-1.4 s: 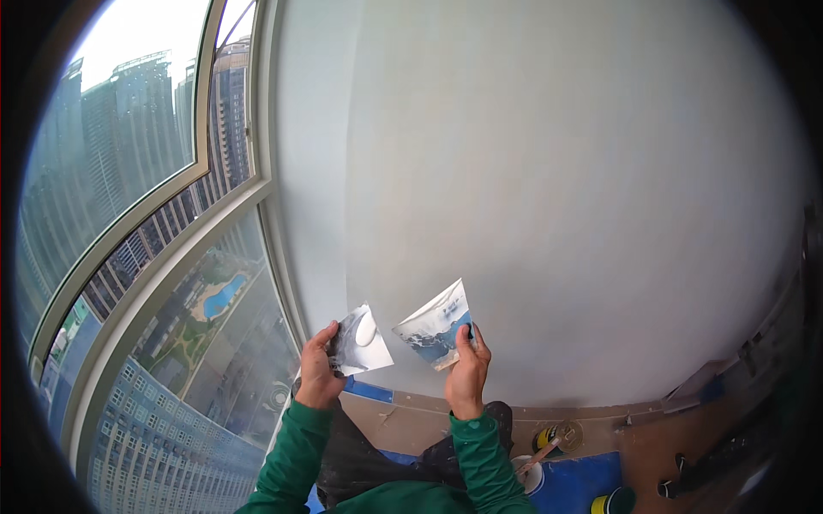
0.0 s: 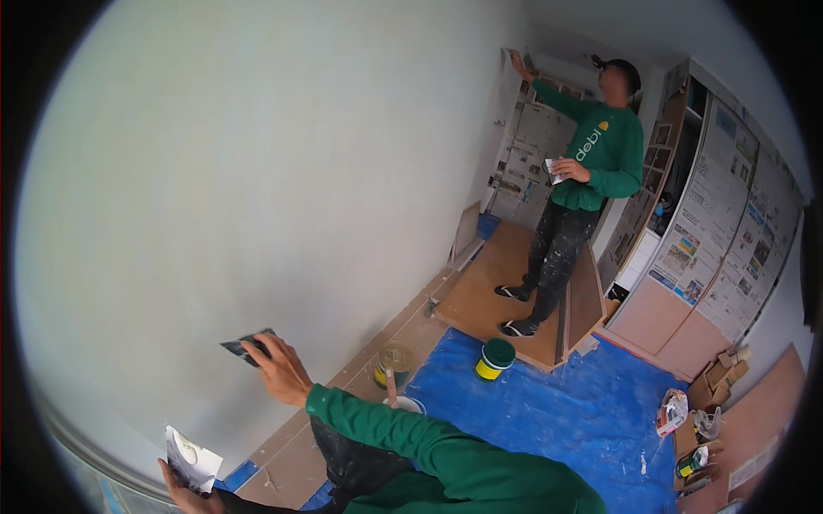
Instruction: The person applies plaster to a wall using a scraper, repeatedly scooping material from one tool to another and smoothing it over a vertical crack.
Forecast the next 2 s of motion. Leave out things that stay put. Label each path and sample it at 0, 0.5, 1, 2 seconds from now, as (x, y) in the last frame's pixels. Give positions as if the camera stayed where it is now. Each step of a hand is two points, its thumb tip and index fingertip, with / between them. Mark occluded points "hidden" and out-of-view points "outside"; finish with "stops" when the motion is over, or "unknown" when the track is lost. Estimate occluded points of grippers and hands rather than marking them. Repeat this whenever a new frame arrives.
metal scraper loaded with plaster: (192, 463) (278, 374) (304, 206) (489, 189)
blue plaster scraper: (249, 347) (350, 378) (378, 450) outside
left hand: (160, 459)/(171, 443) (251, 349)/(266, 354) (292, 176)/(316, 193) (475, 158)/(489, 175)
right hand: (263, 365)/(248, 341) (359, 391)/(352, 372) (485, 480)/(488, 475) outside

